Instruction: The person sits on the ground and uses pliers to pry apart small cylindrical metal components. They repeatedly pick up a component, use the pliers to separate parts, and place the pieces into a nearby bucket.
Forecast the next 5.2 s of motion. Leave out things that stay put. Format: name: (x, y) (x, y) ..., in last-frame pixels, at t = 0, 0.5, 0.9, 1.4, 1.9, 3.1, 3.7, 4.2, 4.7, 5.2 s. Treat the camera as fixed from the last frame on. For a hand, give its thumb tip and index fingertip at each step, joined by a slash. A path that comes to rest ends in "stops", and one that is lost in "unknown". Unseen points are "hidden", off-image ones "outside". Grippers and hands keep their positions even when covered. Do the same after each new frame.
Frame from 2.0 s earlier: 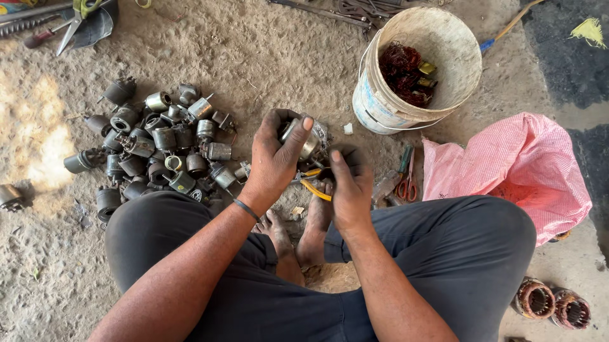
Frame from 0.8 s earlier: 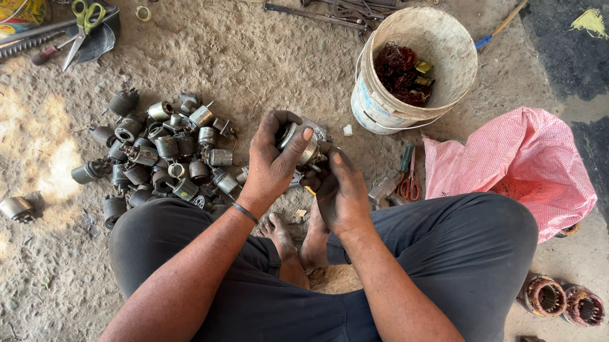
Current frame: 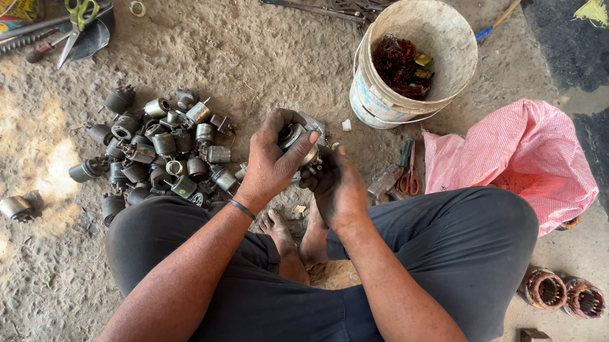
silver cylindrical metal solenoid: (299, 144) (288, 134) (277, 146) (274, 146) (270, 141) (283, 219) (87, 186) outside hidden hidden
left hand: (315, 137)/(300, 125) (298, 116)/(285, 114) (277, 112)/(275, 123) (274, 111)/(274, 123) (265, 107)/(269, 118) (297, 197)/(308, 191) outside/(81, 153) (83, 335)/(99, 323) (123, 334)/(135, 330) (129, 330)/(141, 333)
right hand: (341, 149)/(318, 150) (326, 162)/(314, 148) (322, 160)/(316, 151) (328, 165)/(315, 152) (321, 159)/(314, 154) (317, 185)/(310, 180) (337, 180)/(339, 169) (344, 151)/(347, 147) (317, 142)/(318, 135) (317, 148)/(320, 140)

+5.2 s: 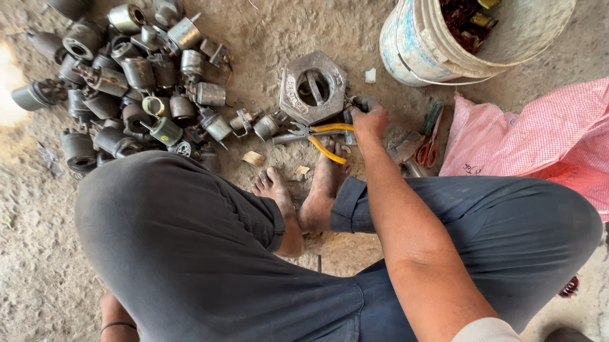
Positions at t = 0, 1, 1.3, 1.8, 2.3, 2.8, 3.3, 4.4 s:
silver cylindrical metal solenoid: hidden outside outside (233, 25) (127, 15) (164, 172) (193, 175) (192, 273)
yellow-handled pliers: (319, 136) (319, 136) (319, 136) (320, 142) (328, 144) (322, 207) (306, 236) (303, 324)
left hand: (139, 272)/(150, 274) outside unknown
right hand: (350, 103)/(354, 94) (597, 34)/(587, 45) (363, 152)/(377, 143) (327, 183)/(332, 167) (338, 203)/(352, 198) outside/(297, 301) outside outside

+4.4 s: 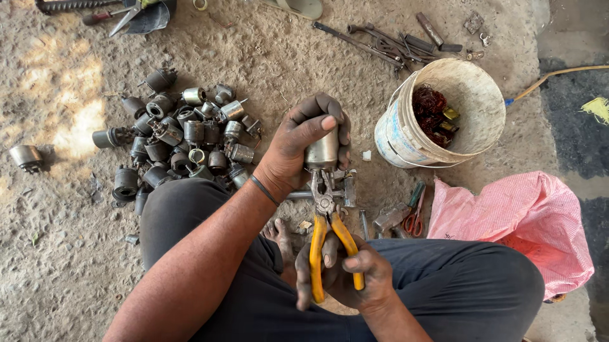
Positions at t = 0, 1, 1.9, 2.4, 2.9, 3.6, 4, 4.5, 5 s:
silver cylindrical metal solenoid: (322, 147) (325, 145) (324, 133) (355, 181) (361, 183) stops
yellow-handled pliers: (327, 228) (329, 219) (413, 222) stops
left hand: (330, 120)/(335, 118) (336, 118)/(335, 119) (322, 103)/(323, 120) (372, 158)/(357, 159) (377, 162)/(365, 160) (375, 165)/(368, 161) (368, 159)/(363, 158) (367, 157)/(362, 158) (371, 161)/(365, 158)
right hand: (353, 263)/(331, 264) (330, 258)/(313, 242) (358, 194)/(364, 185) (361, 204)/(372, 195) (355, 208)/(377, 202) (370, 207)/(377, 203) (374, 206)/(382, 199) (370, 204)/(375, 200) (373, 202)/(377, 201)

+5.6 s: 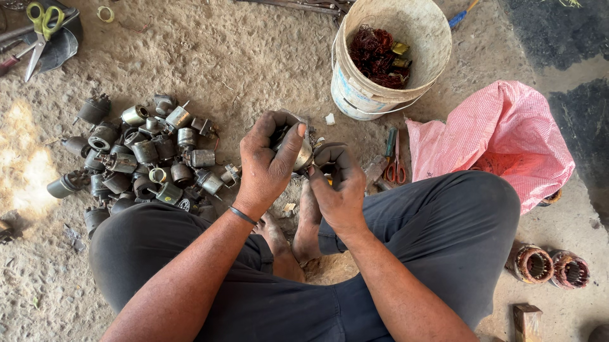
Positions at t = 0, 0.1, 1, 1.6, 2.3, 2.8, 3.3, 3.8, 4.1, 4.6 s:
silver cylindrical metal solenoid: (299, 152) (298, 153) (300, 155) (266, 116) (272, 111) (215, 117) (217, 113) (235, 114) (236, 124) (227, 110)
yellow-handled pliers: (328, 179) (328, 179) (328, 179) (328, 179) (296, 164) hidden (36, 282) (162, 219) (158, 251) (177, 219)
left hand: (303, 129)/(295, 125) (303, 128)/(296, 125) (308, 134)/(298, 130) (288, 109)/(262, 99) (307, 121)/(271, 99) (192, 92)/(202, 95) (208, 91)/(204, 91) (231, 93)/(225, 92) (234, 104)/(228, 101) (244, 93)/(229, 105)
right hand: (311, 169)/(317, 165) (314, 168)/(317, 162) (313, 172)/(319, 167) (314, 147)/(321, 147) (302, 178)/(316, 173) (323, 169)/(317, 157) (290, 248)/(252, 222) (301, 231)/(269, 222) (305, 235)/(278, 233) (269, 225)/(286, 227)

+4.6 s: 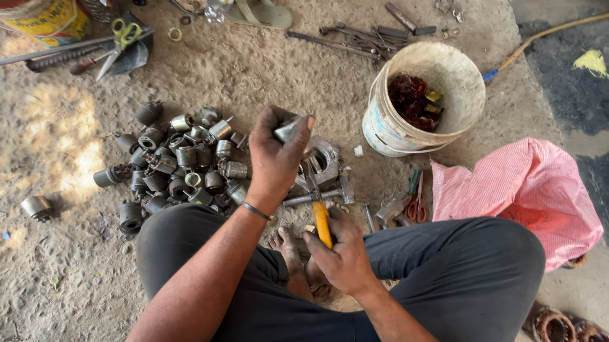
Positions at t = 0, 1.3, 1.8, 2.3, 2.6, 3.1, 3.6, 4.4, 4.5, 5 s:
silver cylindrical metal solenoid: (293, 133) (303, 144) (302, 145) (300, 145) (294, 144) (298, 146) (296, 142) (302, 135) (300, 136) (317, 130)
yellow-handled pliers: (319, 209) (331, 209) (332, 212) (330, 212) (321, 214) (322, 215) (322, 205) (331, 199) (328, 201) (329, 209)
left hand: (311, 122)/(295, 129) (308, 127)/(296, 127) (309, 130)/(298, 129) (308, 129)/(299, 129) (301, 124)/(292, 127) (306, 126)/(300, 129) (302, 120)/(294, 124) (320, 134)/(299, 127) (321, 135)/(298, 127) (297, 122)/(307, 111)
right hand: (308, 238)/(322, 242) (348, 245)/(322, 249) (350, 253)/(324, 253) (353, 254)/(323, 252) (327, 259)/(302, 238) (330, 257)/(302, 234) (322, 253)/(307, 217) (329, 229)/(318, 212) (330, 230)/(318, 208) (348, 242)/(329, 236)

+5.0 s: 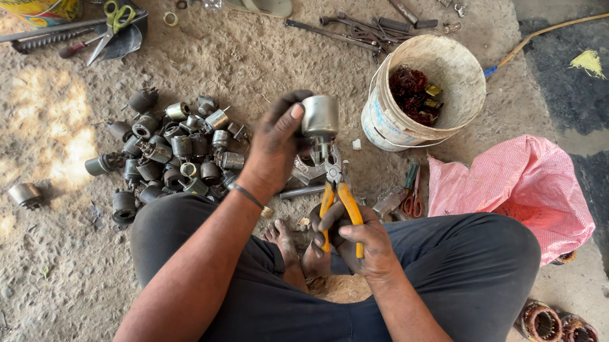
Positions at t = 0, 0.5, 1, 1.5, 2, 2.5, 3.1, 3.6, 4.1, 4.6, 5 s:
silver cylindrical metal solenoid: (320, 119) (290, 123) (300, 123) (297, 125) (302, 126) (299, 125) (302, 129) (298, 127) (304, 127) (307, 128) (309, 131)
yellow-handled pliers: (338, 196) (322, 183) (322, 197) (322, 188) (322, 197) (320, 192) (323, 193) stops
left hand: (299, 109)/(310, 98) (311, 116)/(298, 112) (288, 108)/(315, 103) (307, 111)/(306, 108) (295, 111)/(315, 105) (298, 111)/(309, 103) (304, 115)/(310, 104) (301, 112)/(306, 103) (294, 114)/(312, 104) (297, 112)/(313, 104) (299, 115)/(316, 107)
right hand: (348, 233)/(329, 227) (320, 218)/(328, 195) (333, 231)/(307, 208) (317, 220)/(326, 195) (334, 229)/(307, 211) (314, 225)/(311, 202) (319, 225)/(320, 199) (316, 224)/(327, 206) (318, 228)/(299, 214) (315, 228)/(306, 212) (323, 233)/(307, 216)

